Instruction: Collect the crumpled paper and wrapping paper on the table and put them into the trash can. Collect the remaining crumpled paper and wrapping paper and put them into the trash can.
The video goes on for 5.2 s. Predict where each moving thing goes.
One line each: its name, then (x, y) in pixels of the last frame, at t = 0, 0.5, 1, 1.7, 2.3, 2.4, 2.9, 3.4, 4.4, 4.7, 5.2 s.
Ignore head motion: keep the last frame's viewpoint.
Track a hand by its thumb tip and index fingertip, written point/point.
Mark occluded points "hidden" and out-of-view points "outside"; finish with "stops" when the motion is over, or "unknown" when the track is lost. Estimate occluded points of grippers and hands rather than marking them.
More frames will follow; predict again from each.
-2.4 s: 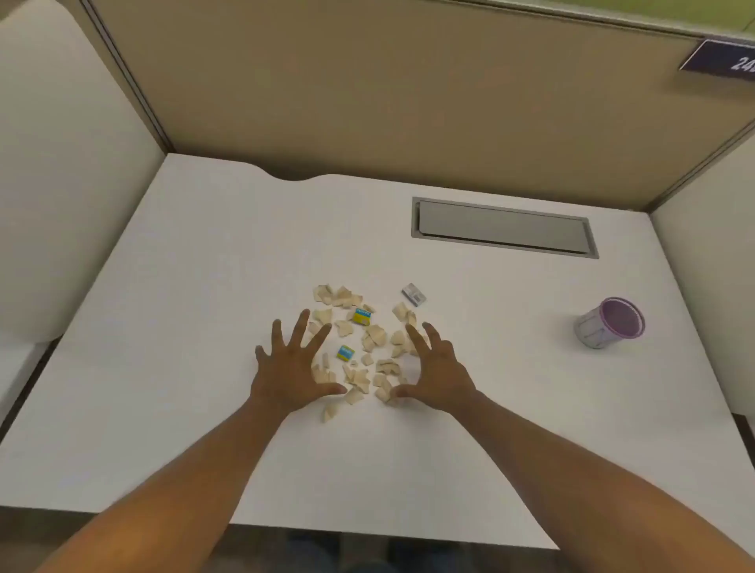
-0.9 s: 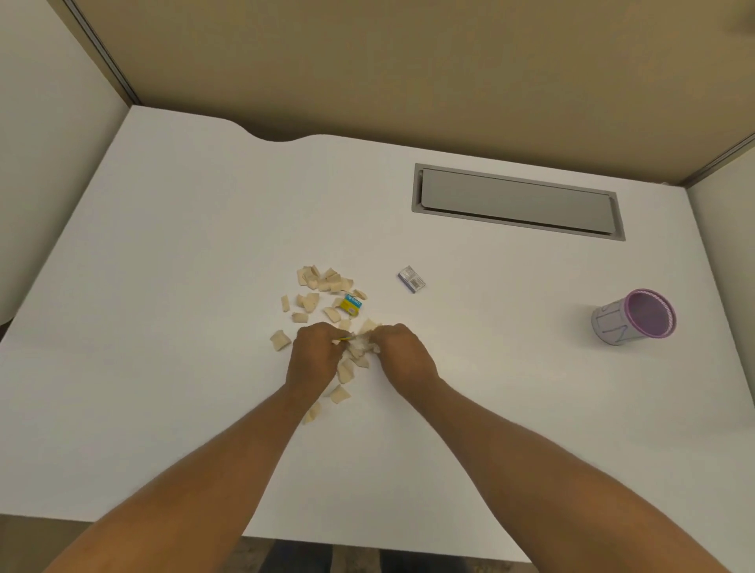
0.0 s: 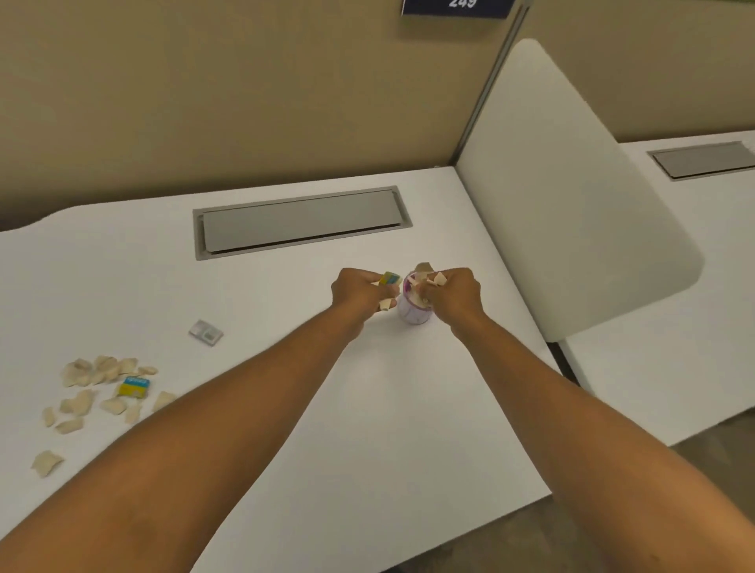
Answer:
bunch of crumpled beige paper scraps: (422, 284) (437, 279) (426, 288) stops
small blue and yellow wrapper: (134, 386) (134, 386) (134, 386) (134, 386) (134, 386) (134, 386) (134, 386) (134, 386) (170, 399) (170, 396) (141, 391)
small white printed wrapper: (205, 333) (205, 333) (205, 333) (205, 333) (205, 333) (205, 333) (205, 333) (205, 333) (170, 383) (167, 381) hidden
left hand: (401, 292)/(390, 286) (434, 276)/(431, 276) (428, 251)/(418, 261) (337, 285)/(350, 284) (216, 390)/(230, 384) (212, 393)/(226, 388) (234, 382)/(247, 376) (158, 423)/(109, 373) (84, 510)/(34, 430) (117, 502)/(93, 421) (95, 572)/(94, 446)
right hand: (418, 286)/(427, 292) (434, 286)/(440, 286) (447, 279)/(442, 278) (396, 348)/(390, 333) (415, 285)/(410, 278) (420, 287)/(413, 283) (415, 298)/(401, 274) (200, 394)/(213, 332) (182, 446)/(168, 372) (176, 442)/(176, 384) (144, 468)/(133, 377)

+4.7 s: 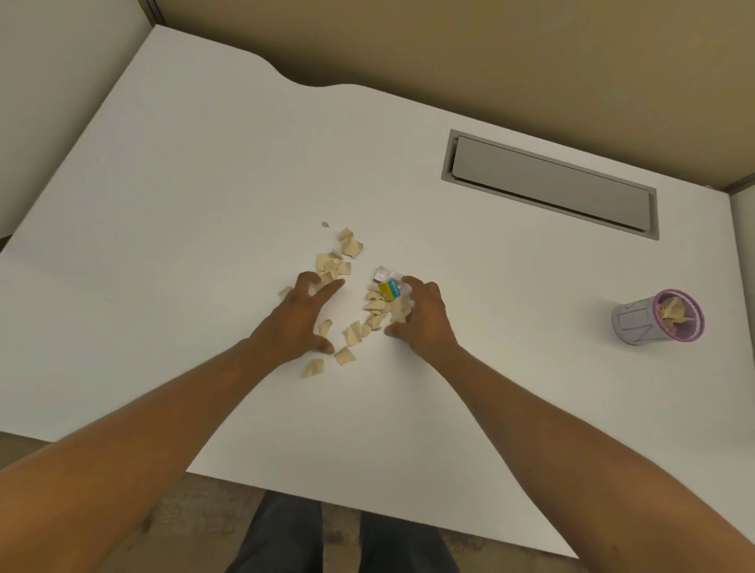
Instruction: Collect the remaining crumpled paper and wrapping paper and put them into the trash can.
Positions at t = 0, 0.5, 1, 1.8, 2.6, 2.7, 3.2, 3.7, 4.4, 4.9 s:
small blue and yellow wrapper: (389, 289) (374, 274) (365, 294) (418, 298) (375, 290) (374, 290) (373, 300) (500, 300) (718, 300) hidden
small white printed wrapper: (382, 275) hidden hidden hidden (324, 306) (327, 304) (347, 292) (371, 278) (673, 290) (673, 291)
left hand: (338, 354)/(340, 279) (310, 399)/(334, 300) (344, 326)/(346, 306) (373, 304)/(371, 293) (345, 322)/(329, 271) (348, 320)/(332, 265) (340, 316)/(339, 297) (397, 282)/(388, 272) (702, 297)/(688, 293) (705, 288)/(691, 286)
right hand: (386, 332)/(401, 282) (360, 339)/(377, 259) (372, 311)/(364, 303) (433, 312)/(412, 296) (379, 329)/(394, 276) (374, 324)/(394, 266) (383, 327)/(372, 318) (417, 288)/(420, 280) (704, 312)/(697, 302) (672, 318)/(661, 314)

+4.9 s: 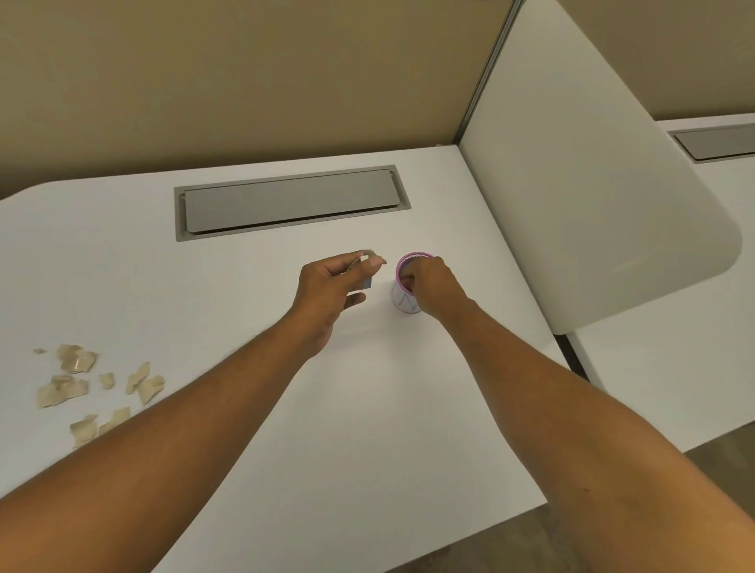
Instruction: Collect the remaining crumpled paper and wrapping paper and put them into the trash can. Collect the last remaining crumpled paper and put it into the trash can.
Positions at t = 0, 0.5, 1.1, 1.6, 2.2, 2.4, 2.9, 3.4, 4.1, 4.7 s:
small white printed wrapper: (367, 269) (414, 264) hidden hidden (413, 286) stops
bunch of crumpled beige paper scraps: (88, 388) (88, 388) (88, 388) (88, 388) (88, 388) (88, 388) (124, 401) (126, 426) (141, 428) (142, 411)
left hand: (376, 259)/(376, 259) (424, 245)/(421, 251) (423, 279)/(425, 282) (420, 283)/(424, 276) (138, 379)/(129, 351) (84, 433)/(68, 402) (39, 399)/(34, 366) (50, 441)/(66, 405) (118, 486)/(102, 419) (97, 438)/(113, 435)
right hand: (417, 280)/(414, 279) (452, 267)/(447, 256) (470, 278)/(464, 268) (452, 280)/(447, 271) (240, 387)/(248, 348) (191, 433)/(207, 379) (98, 382)/(99, 354) (91, 414)/(99, 392) (141, 448)/(117, 419) (144, 414)/(129, 417)

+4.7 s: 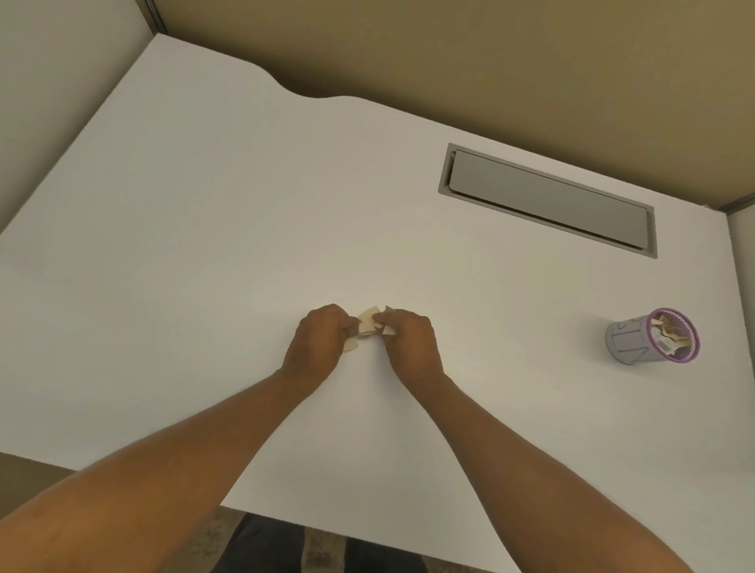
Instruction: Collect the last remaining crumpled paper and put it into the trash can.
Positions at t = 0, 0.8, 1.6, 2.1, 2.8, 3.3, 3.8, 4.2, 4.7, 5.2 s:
bunch of crumpled beige paper scraps: (369, 323) (674, 336) stops
few small beige paper scraps: hidden (430, 334) hidden hidden hidden (416, 330) (514, 332) (599, 334) (713, 337) (695, 331)
left hand: (349, 328)/(357, 332) (666, 332)/(660, 324) (666, 324)/(673, 305) (676, 316)/(684, 312) (626, 294)/(634, 285) (397, 347)/(399, 331) (354, 357)/(352, 324) (376, 373)/(363, 320) (398, 379)/(392, 327) (491, 392)/(491, 328)
right hand: (390, 330)/(375, 324) (698, 346)/(705, 337) (692, 334)/(703, 312) (706, 334)/(702, 315) (753, 341)/outside (458, 372)/(463, 345) (383, 336)/(378, 317) (405, 338)/(396, 336) (698, 332)/(699, 325) (698, 332)/(687, 324)

